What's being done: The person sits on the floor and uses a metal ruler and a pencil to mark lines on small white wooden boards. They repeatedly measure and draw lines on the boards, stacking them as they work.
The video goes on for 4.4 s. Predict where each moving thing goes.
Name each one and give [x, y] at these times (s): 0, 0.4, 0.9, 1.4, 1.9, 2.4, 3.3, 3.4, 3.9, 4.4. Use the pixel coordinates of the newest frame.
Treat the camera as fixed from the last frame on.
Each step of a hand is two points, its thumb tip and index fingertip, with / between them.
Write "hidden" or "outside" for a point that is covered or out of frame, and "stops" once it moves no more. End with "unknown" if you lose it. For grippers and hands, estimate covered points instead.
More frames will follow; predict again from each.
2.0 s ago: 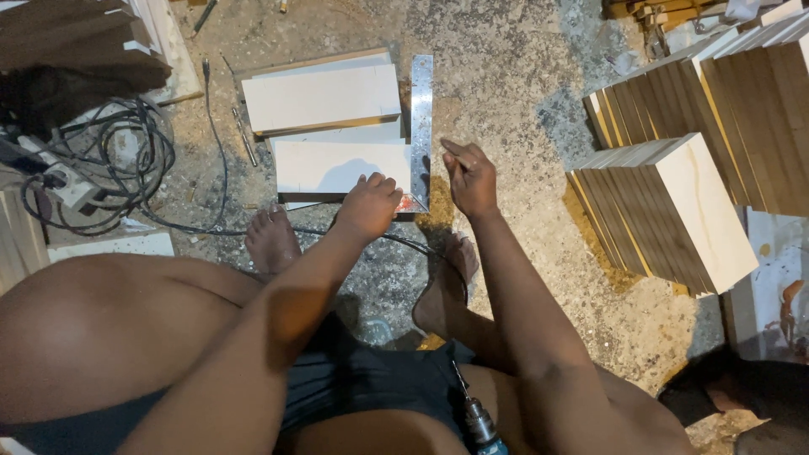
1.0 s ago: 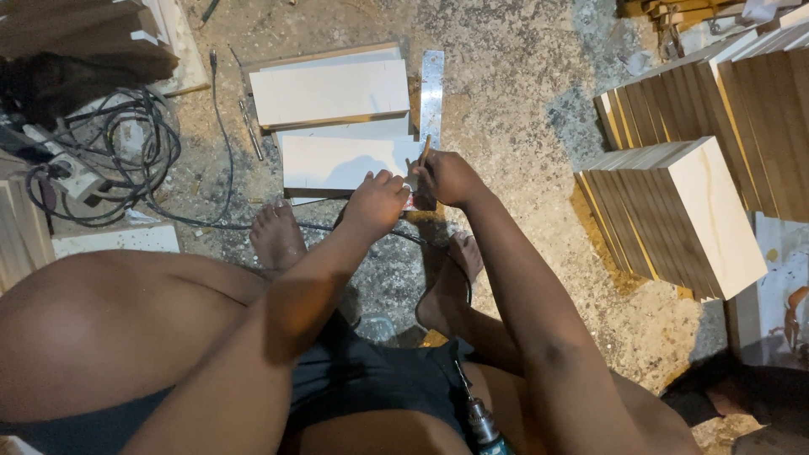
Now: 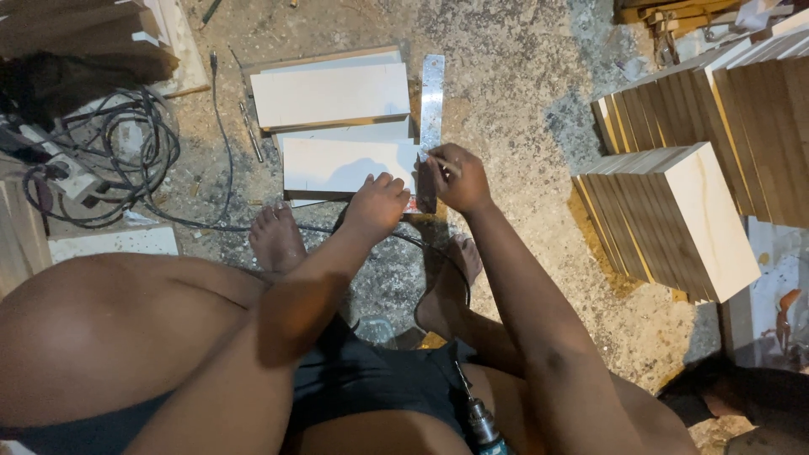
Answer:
metal try square with red paint-flecked handle: [429, 144] [430, 145] [430, 144] [431, 144] [431, 160] [434, 36] outside outside outside outside
wooden pencil: [442, 163] [429, 191] [426, 188] [426, 182] [534, 156] [513, 168] [376, 128] [372, 129] [364, 97] [335, 45]
small white wooden board: [350, 167] [350, 167] [350, 167] [350, 167] [350, 167] [350, 167] [335, 172] [330, 170] [303, 132] [257, 72]
left hand: [398, 213]/[402, 197] [396, 214]/[402, 195] [398, 214]/[403, 195] [398, 215]/[404, 196] [401, 209]/[402, 193] [394, 116]/[378, 49] [52, 57]/outside [56, 58]/outside [68, 53]/outside [35, 38]/outside
right hand: [429, 158]/[431, 155] [420, 180]/[420, 172] [420, 184]/[422, 170] [418, 185]/[421, 161] [526, 141]/[526, 134] [511, 153]/[508, 150] [377, 187]/[375, 145] [376, 178]/[373, 146] [372, 150]/[363, 127] [348, 123]/[332, 73]

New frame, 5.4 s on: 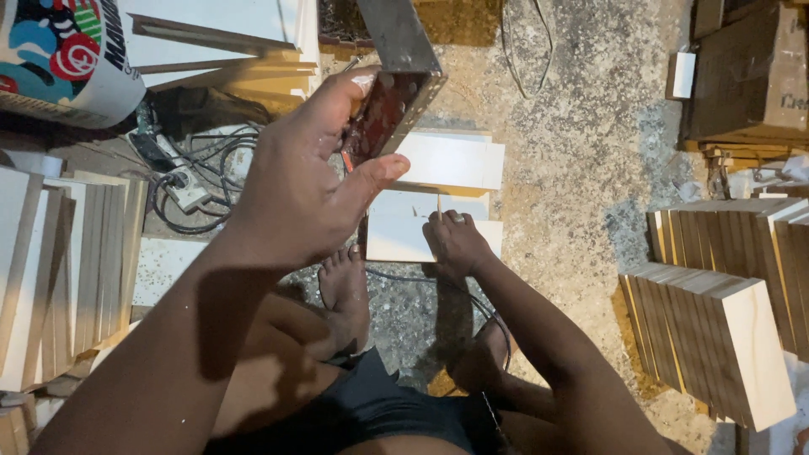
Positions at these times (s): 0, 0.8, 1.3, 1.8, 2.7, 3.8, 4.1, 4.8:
metal try square with red paint-flecked handle: [407, 73] [424, 73] [504, 144] [492, 163] [499, 159] [503, 152] stops
wooden pencil: [439, 209] [458, 126] outside [764, 344] [741, 335] [517, 187] stops
small white wooden board: [434, 240] [443, 159] stops
left hand: [397, 160]/[391, 117] [396, 152]/[401, 79] [456, 218]/[469, 182] [454, 205]/[462, 185] [465, 205]/[469, 186] [468, 207]/[476, 186] stops
right hand: [437, 255]/[430, 226] [445, 202]/[448, 116] [687, 336]/outside [679, 333]/[753, 313] [662, 329]/[720, 310] [497, 184]/[521, 174] [491, 183]/[518, 176] [491, 186]/[515, 178]

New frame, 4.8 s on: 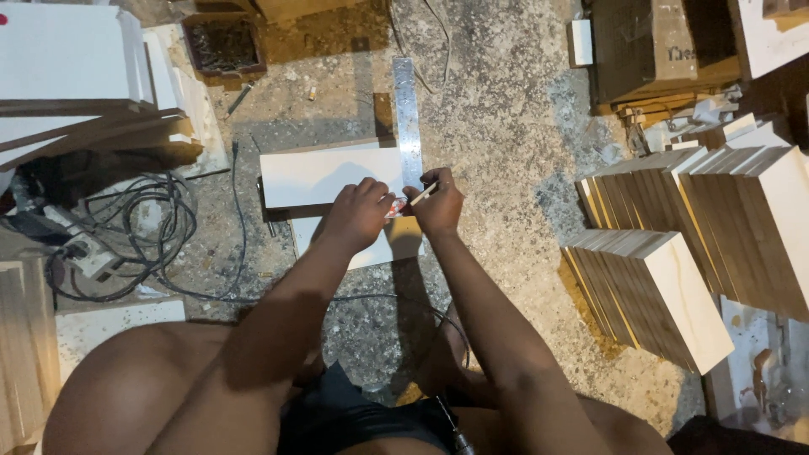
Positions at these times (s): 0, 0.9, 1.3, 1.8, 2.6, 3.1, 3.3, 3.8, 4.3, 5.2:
metal try square with red paint-flecked handle: [410, 152] [407, 148] [408, 146] [408, 147] [409, 147] [409, 145] [411, 146] [384, 166] [303, 173] [285, 170]
wooden pencil: [426, 192] [415, 155] [410, 152] [411, 153] [417, 190] [415, 180] [440, 173] [400, 201] [351, 192] [342, 191]
left hand: [385, 219]/[389, 201] [384, 203]/[389, 200] [384, 202]/[391, 201] [381, 200]/[389, 200] [387, 206]/[391, 205] [388, 201]/[389, 205] [388, 207]/[391, 203] [388, 224]/[377, 201] [328, 236]/[311, 222] [286, 199]/[276, 189]
right hand: [406, 192]/[426, 180] [407, 168]/[413, 177] [403, 169]/[412, 176] [404, 170]/[411, 175] [408, 179]/[407, 172] [408, 170]/[406, 164] [426, 160]/[423, 153] [390, 219]/[404, 197] [341, 232]/[344, 207] [336, 227]/[333, 204]

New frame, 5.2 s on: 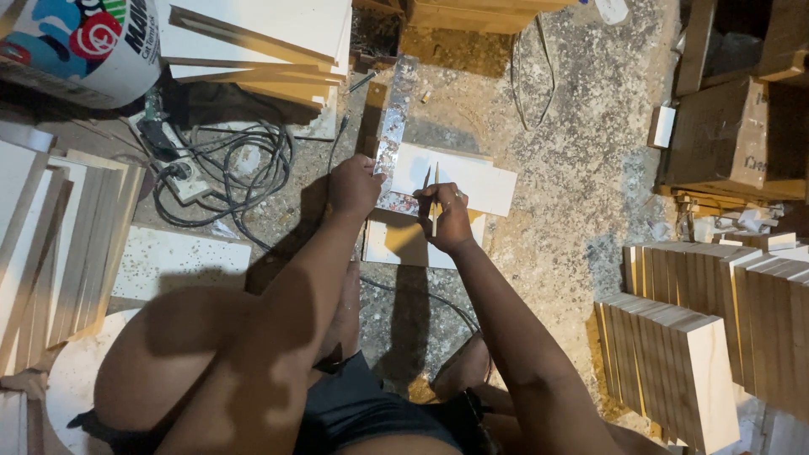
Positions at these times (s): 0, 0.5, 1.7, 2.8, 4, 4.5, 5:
metal try square with red paint-flecked handle: [389, 152] [390, 150] [393, 146] [390, 146] [411, 185] [494, 213] [494, 213]
wooden pencil: [436, 187] [433, 187] [429, 162] [417, 180] [804, 438] [746, 411] [644, 383]
left hand: [380, 178]/[371, 166] [380, 177]/[370, 167] [380, 173]/[371, 168] [378, 174]/[370, 169] [392, 159]/[380, 146] [483, 234]/[482, 226] [671, 369]/[676, 371]
right hand: [417, 218]/[425, 196] [417, 221]/[424, 191] [409, 174]/[407, 175] [408, 170]/[411, 162] [789, 435]/[777, 424] [732, 429]/[734, 405] [693, 447]/[682, 412]

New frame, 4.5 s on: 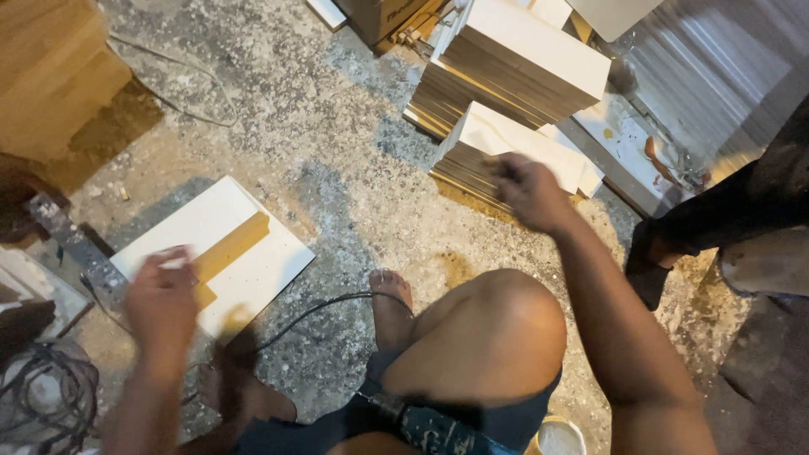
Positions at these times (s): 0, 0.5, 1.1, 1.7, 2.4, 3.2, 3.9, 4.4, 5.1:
metal try square with red paint-flecked handle: [101, 272] [101, 272] [98, 272] [85, 273] [83, 272] [37, 261] outside outside outside
wooden pencil: [496, 162] [303, 272] [95, 317] [96, 323] [129, 355] [44, 334] outside outside outside
small white board with a tan vein: [512, 139] [512, 139] [501, 137] [503, 138] [506, 128] [507, 129] [421, 168] [299, 247] [294, 266]
left hand: [189, 265]/[184, 260] [298, 246]/[341, 228] [120, 314]/[117, 308] [127, 309]/[101, 335] [119, 307]/[139, 323] [67, 312]/[61, 311] outside outside outside
right hand: [498, 185]/[490, 165] [391, 268]/[377, 247] [500, 179]/[516, 116] [511, 177]/[524, 119] [506, 167]/[521, 114] [507, 170]/[525, 118] [429, 214]/[403, 161] [250, 267]/[237, 252] [247, 296]/[225, 271]

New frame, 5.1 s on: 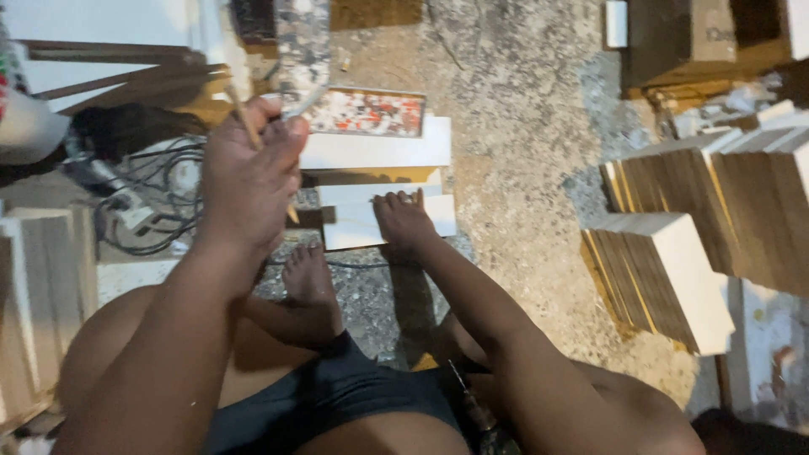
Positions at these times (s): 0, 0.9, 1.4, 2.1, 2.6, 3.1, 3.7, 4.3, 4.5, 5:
metal try square with red paint-flecked handle: [313, 86] [290, 93] [281, 90] [290, 83] [280, 88] [267, 97] [282, 108] [300, 96] [314, 94] [291, 91]
wooden pencil: [253, 136] [286, 141] [283, 138] [229, 130] [216, 128] [226, 173] [233, 152] [240, 129] [249, 122] [233, 130]
small white board with a tan vein: [392, 220] [361, 224] [361, 224] [361, 224] hidden hidden hidden hidden hidden hidden
small white wooden board: [689, 281] [693, 260] [696, 260] [443, 225] [393, 217] [381, 219] stops
small white wooden board: hidden hidden hidden [657, 270] [657, 270] [657, 270] [697, 259] [686, 250] [640, 238] [416, 235]
left hand: [300, 120]/[285, 108] [265, 133]/[266, 152] [258, 127]/[245, 109] [270, 119]/[261, 94] [260, 122]/[258, 99] [250, 140]/[235, 108] [247, 185]/[249, 136] [284, 128]/[280, 111] [294, 124]/[292, 101] [277, 131]/[267, 105]
right hand: [381, 233]/[379, 200] [664, 293]/[711, 265] [667, 291]/[720, 259] [424, 221]/[426, 198] [379, 249]/[379, 192] [538, 250]/[542, 198] [656, 294]/[711, 263] [655, 286]/[706, 259] [626, 278]/[661, 232] [437, 225]/[430, 182]

